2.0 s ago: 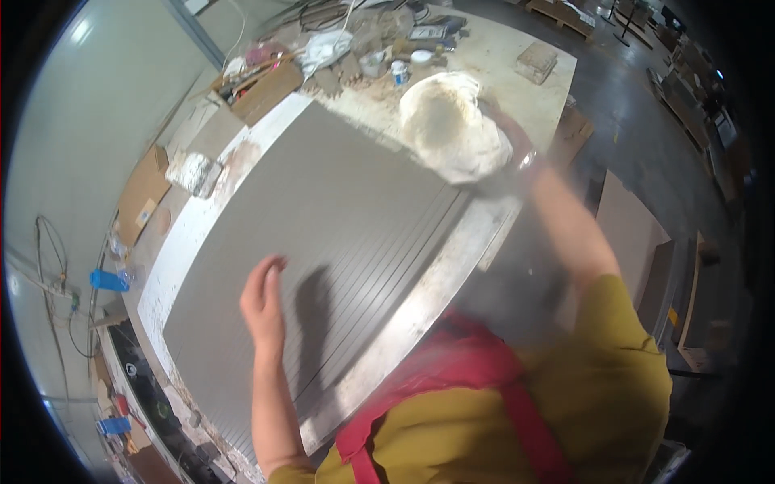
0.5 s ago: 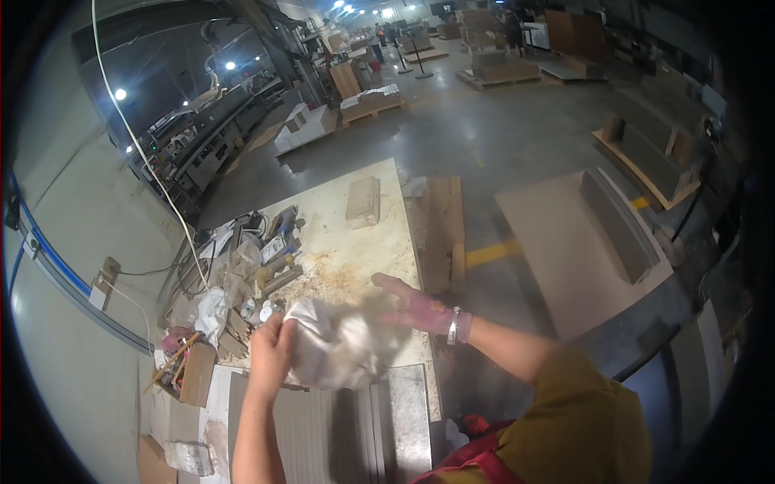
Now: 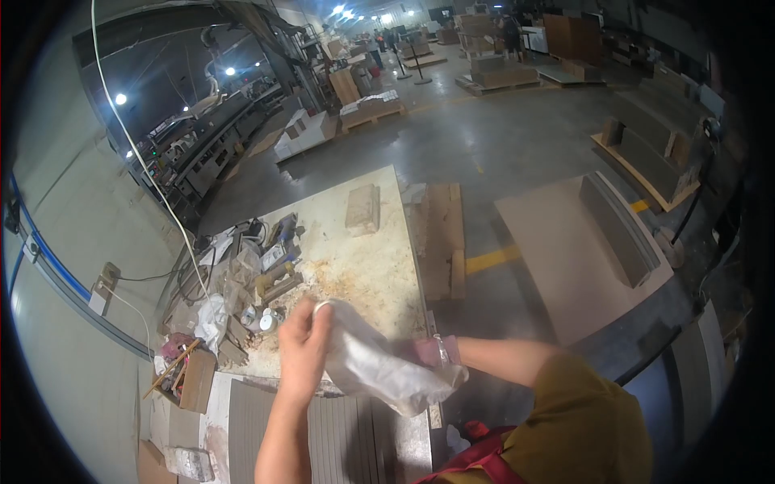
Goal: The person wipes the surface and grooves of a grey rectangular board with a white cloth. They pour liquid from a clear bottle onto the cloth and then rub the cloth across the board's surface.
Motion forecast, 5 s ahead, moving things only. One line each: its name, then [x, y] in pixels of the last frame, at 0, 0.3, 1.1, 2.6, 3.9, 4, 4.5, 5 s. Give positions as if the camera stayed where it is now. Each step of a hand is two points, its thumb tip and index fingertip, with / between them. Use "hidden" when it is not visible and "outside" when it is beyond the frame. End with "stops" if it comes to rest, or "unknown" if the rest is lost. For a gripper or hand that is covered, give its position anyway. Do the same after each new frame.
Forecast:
white stained cloth: [381, 367] [364, 368] [354, 366] [366, 307] [375, 343] [379, 339] [380, 340] [376, 319]
clear bottle with white cap: [274, 344] [274, 344] [274, 344] [297, 340] [310, 356] [303, 355] [311, 368] [297, 349]
left hand: [325, 306]/[327, 322] [276, 333]/[287, 342] [339, 375]/[349, 367] [318, 347]/[290, 338] [305, 362]/[317, 341] [298, 359]/[309, 339] [304, 373]/[314, 349] [313, 351]/[290, 340]
right hand: [382, 352]/[369, 354] [378, 330]/[362, 303] [355, 354]/[331, 337] [378, 316]/[374, 304] [390, 339]/[378, 339] [396, 332]/[381, 332] [395, 334]/[380, 331] [399, 330]/[386, 311]

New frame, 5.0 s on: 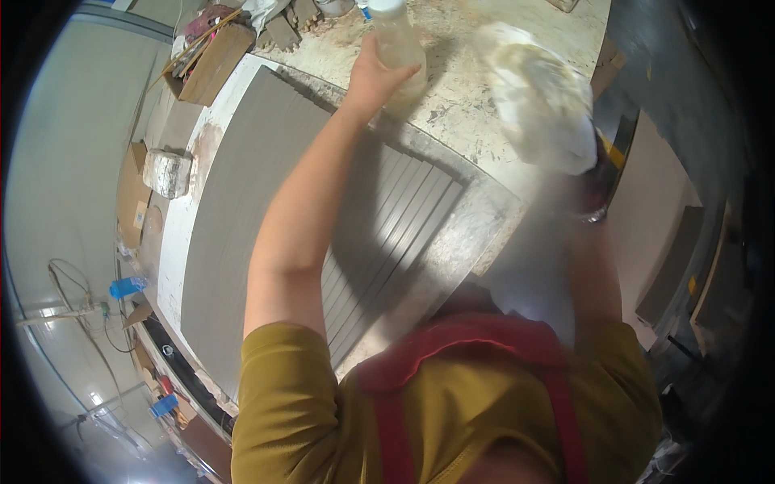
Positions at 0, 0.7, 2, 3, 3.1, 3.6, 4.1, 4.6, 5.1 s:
white stained cloth: [541, 103] [360, 164] [451, 110] [343, 163] [361, 141] [412, 116] [329, 129] [347, 126] [300, 162]
left hand: [417, 70]/[392, 38] [355, 349]/[314, 308] [353, 351]/[309, 317] unknown
right hand: [558, 143]/[558, 106] [415, 192]/[401, 173] [426, 123]/[420, 103] [370, 214]/[372, 197] [378, 194]/[380, 179] [388, 104]/[398, 89] [344, 163]/[344, 145] [338, 155]/[341, 133] [309, 204]/[305, 191]

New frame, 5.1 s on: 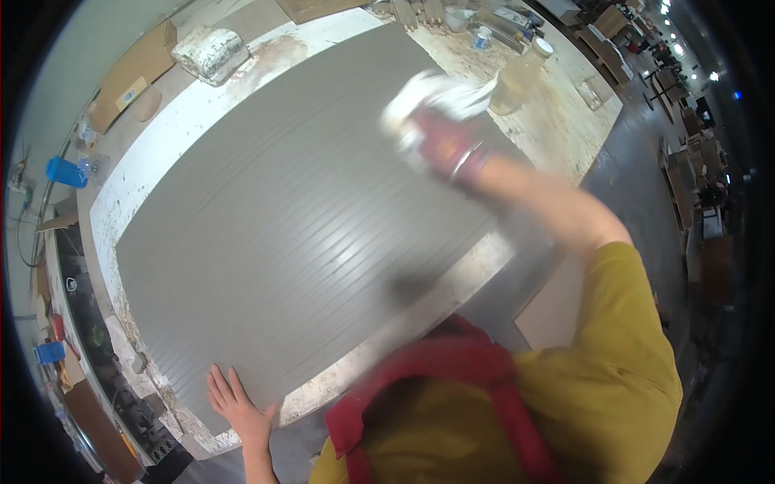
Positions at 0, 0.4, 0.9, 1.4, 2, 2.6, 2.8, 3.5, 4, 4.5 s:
white stained cloth: [430, 103] [437, 71] [423, 56] [337, 85] [313, 119] [233, 163] [318, 107] [374, 73] [147, 285] [167, 214]
left hand: [275, 402]/[228, 371] [280, 405]/[230, 372] [282, 405]/[234, 375] [286, 412]/[239, 375] [157, 320]/[136, 309] unknown
right hand: [414, 142]/[408, 131] [422, 75]/[430, 65] [404, 61]/[406, 54] [304, 121]/[300, 106] [302, 167]/[292, 156] [274, 192]/[262, 194] [351, 146]/[339, 141] [408, 110]/[394, 95] [185, 300]/[176, 295] [185, 256]/[169, 246]

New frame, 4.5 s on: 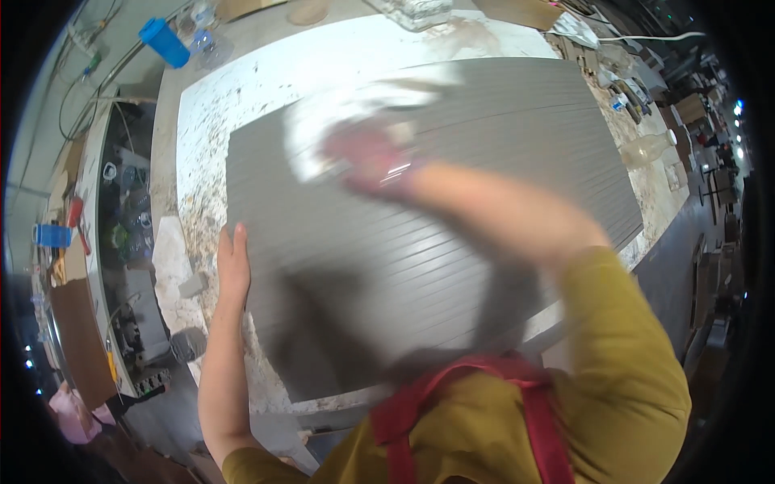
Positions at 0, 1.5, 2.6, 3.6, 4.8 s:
white stained cloth: [345, 119] [270, 108] [319, 91] [299, 109] [327, 98]
left hand: [241, 229]/[232, 227] [234, 136]/[234, 128] [214, 131]/[251, 124] [226, 136]/[257, 126] [235, 138]/[246, 136]
right hand: [346, 174]/[326, 154] [293, 125]/[293, 120] [348, 121]/[342, 113] [312, 149]/[299, 142] [330, 141]/[321, 134]

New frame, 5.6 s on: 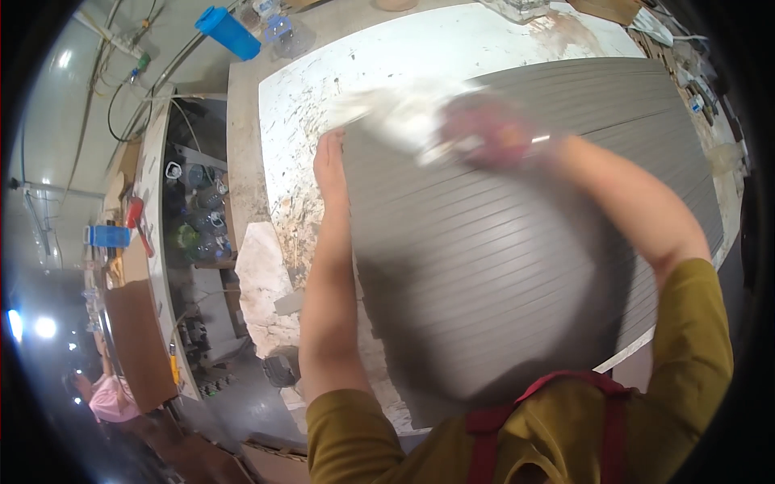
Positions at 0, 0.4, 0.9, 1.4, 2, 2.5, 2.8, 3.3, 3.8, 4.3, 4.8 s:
white stained cloth: [406, 117] [359, 124] [357, 112] [413, 87] [361, 111] [393, 93] [588, 67] [375, 152] [373, 147] [610, 86] [369, 157]
left hand: [332, 137]/[342, 132] [322, 143]/[333, 135] [318, 147]/[328, 136] [335, 135]/[345, 130] [317, 142]/[327, 135] [329, 134]/[342, 130] [337, 132]/[349, 128] [333, 137]/[338, 133] [340, 130]/[348, 120] [347, 192]/[349, 175] [362, 225]/[341, 198]
right hand: [459, 150]/[448, 143] [375, 182]/[371, 178] [357, 167]/[354, 158] [411, 125]/[402, 118] [342, 141]/[342, 132] [393, 126]/[391, 110] [582, 92]/[581, 79] [434, 196]/[418, 188] [404, 219]/[399, 207] [624, 138]/[618, 126] [404, 206]/[396, 198]

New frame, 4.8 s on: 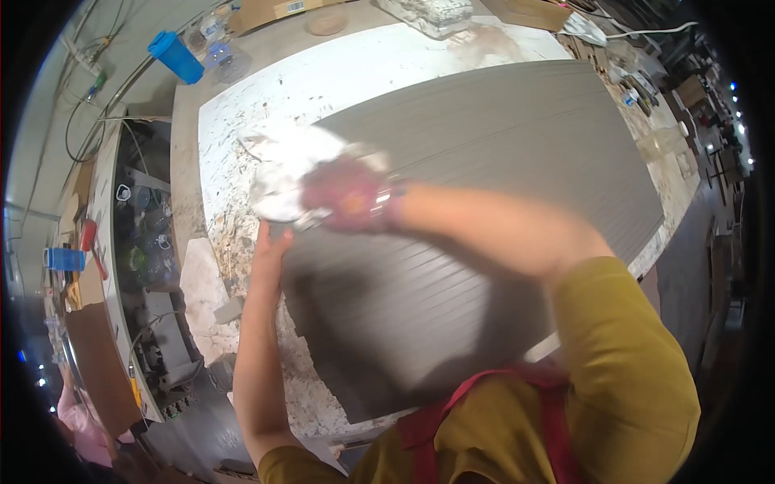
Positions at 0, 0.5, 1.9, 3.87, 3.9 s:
white stained cloth: [294, 169] [586, 155] [621, 206] [643, 210] [645, 209]
left hand: [290, 231]/[273, 208] [287, 222]/[268, 200] [741, 207]/[728, 210] [648, 164]/[644, 166] [647, 163]/[647, 166]
right hand: [325, 212]/[318, 205] [597, 137]/[583, 139] [650, 222]/[632, 175] [647, 227]/[637, 210] [648, 230]/[638, 214]

